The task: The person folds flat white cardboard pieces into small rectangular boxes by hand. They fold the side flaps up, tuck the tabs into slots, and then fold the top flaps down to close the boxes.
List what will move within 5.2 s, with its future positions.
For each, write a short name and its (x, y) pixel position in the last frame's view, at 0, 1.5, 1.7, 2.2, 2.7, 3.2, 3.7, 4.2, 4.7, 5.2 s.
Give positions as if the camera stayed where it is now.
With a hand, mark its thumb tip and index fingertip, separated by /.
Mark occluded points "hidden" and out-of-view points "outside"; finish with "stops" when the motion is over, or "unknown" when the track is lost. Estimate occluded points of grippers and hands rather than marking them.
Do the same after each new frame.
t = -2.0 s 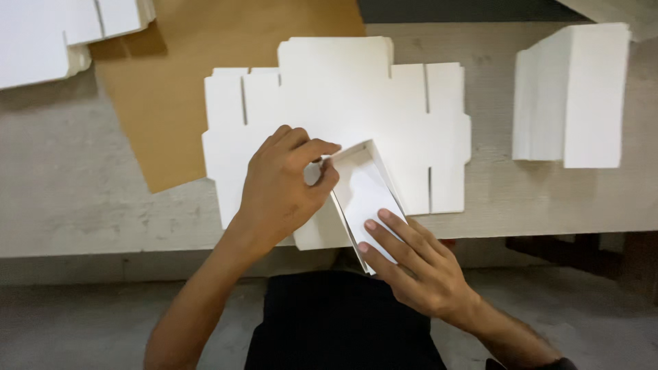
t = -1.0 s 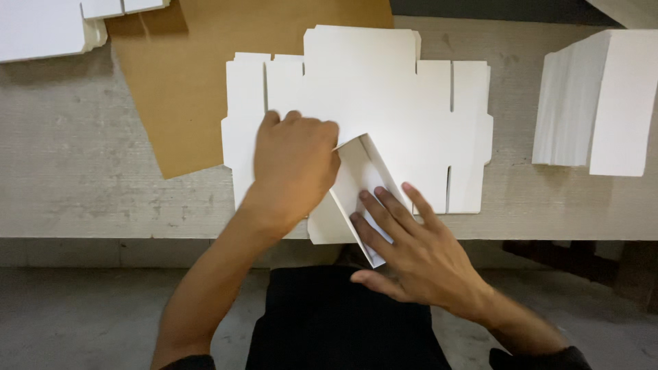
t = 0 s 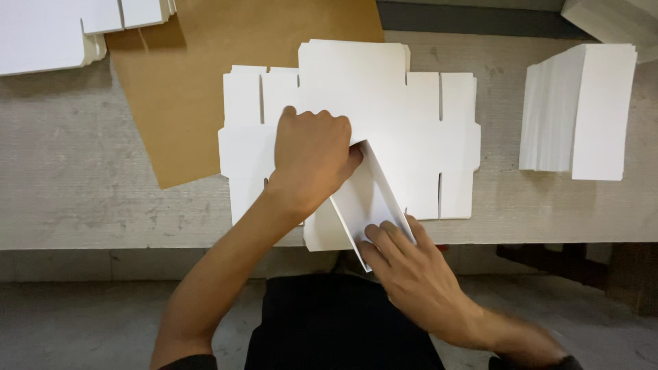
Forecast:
white die-cut cardboard box blank: (353, 139) (353, 139) (353, 139) (353, 139) (353, 139) (353, 139) (353, 139) (352, 151) stops
left hand: (349, 143)/(329, 158) (335, 180)/(326, 142) (335, 180)/(326, 143) (335, 180)/(326, 142) (331, 185)/(324, 156) (342, 251)/(339, 197) (337, 246)/(339, 208) (340, 260)/(340, 223) (341, 234)/(343, 222) (312, 249)/(334, 184)

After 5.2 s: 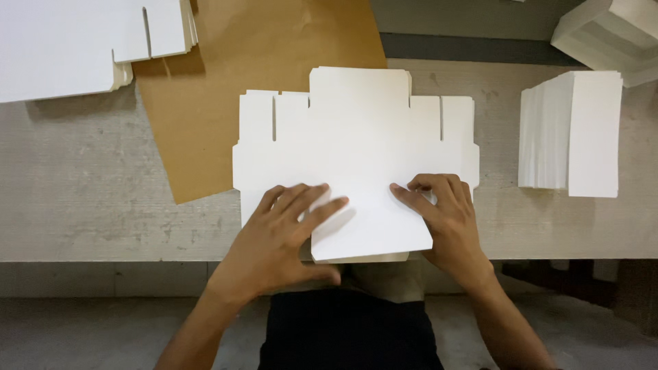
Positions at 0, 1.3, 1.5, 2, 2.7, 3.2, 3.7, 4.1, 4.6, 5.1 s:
left hand: (320, 264)/(342, 201) (324, 183)/(314, 152) (328, 181)/(308, 138) (320, 219)/(324, 218) (337, 218)/(312, 206) (331, 218)/(329, 173) (338, 201)/(341, 191) (342, 211)/(340, 204) (332, 220)/(340, 202) (354, 222)/(365, 208)
right hand: (407, 214)/(396, 187) (332, 196)/(344, 147) (374, 195)/(384, 130) (408, 218)/(409, 203) (386, 217)/(404, 197) (341, 232)/(341, 162) (382, 228)/(368, 189) (402, 229)/(368, 205) (376, 237)/(379, 197) (419, 268)/(433, 192)

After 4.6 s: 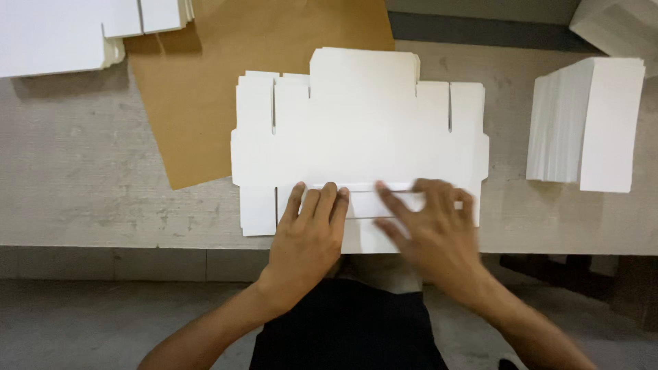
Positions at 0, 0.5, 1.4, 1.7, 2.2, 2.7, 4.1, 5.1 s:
white die-cut cardboard box blank: (361, 155) (364, 151) (357, 159) (356, 150) stops
left hand: (335, 208)/(343, 189) (358, 210)/(369, 197) (366, 313)/(359, 201) (330, 193)/(335, 143) (348, 189)/(336, 153) (346, 188)/(341, 156) (344, 213)/(341, 195) (359, 230)/(341, 207)
right hand: (379, 226)/(383, 185) (422, 259)/(440, 181) (416, 263)/(400, 239) (390, 193)/(409, 161) (334, 209)/(347, 139) (379, 205)/(401, 132) (366, 233)/(360, 192) (393, 229)/(394, 201)

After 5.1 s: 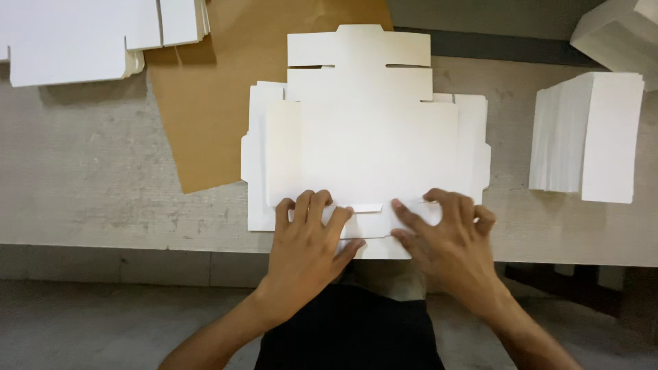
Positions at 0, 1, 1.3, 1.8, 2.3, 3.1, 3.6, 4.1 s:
white die-cut cardboard box blank: (360, 153) (363, 196) (364, 187) (361, 174) (362, 177) (365, 166) (362, 156) (366, 149)
left hand: (362, 236)/(344, 213) (305, 288)/(336, 233) (327, 288)/(354, 220) (328, 209)/(321, 160) (331, 195)/(330, 180) (323, 221)/(332, 209) (407, 301)/(385, 303) (374, 349)/(378, 358)
right hand: (395, 235)/(396, 208) (411, 260)/(399, 236) (424, 234)/(400, 218) (399, 201)/(421, 175) (339, 209)/(358, 178) (411, 219)/(394, 216) (387, 229)/(382, 212) (383, 222)/(384, 205)

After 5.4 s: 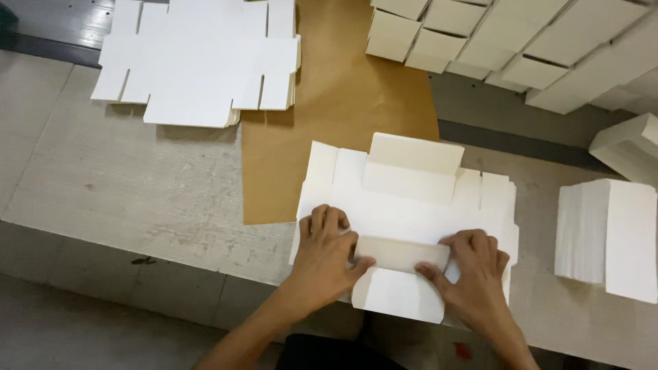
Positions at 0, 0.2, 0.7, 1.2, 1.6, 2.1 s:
white die-cut cardboard box blank: (406, 217) (405, 219) (404, 220) (399, 227) (400, 230) (402, 222)
left hand: (374, 263)/(351, 250) (372, 262)/(366, 214) (369, 258)/(380, 228) (360, 243)/(368, 243) (376, 272)/(377, 250) (364, 270)/(382, 269)
right hand: (418, 268)/(441, 249) (398, 267)/(420, 215) (425, 272)/(437, 221) (403, 269)/(402, 247) (384, 281)/(390, 249) (476, 279)/(471, 241)

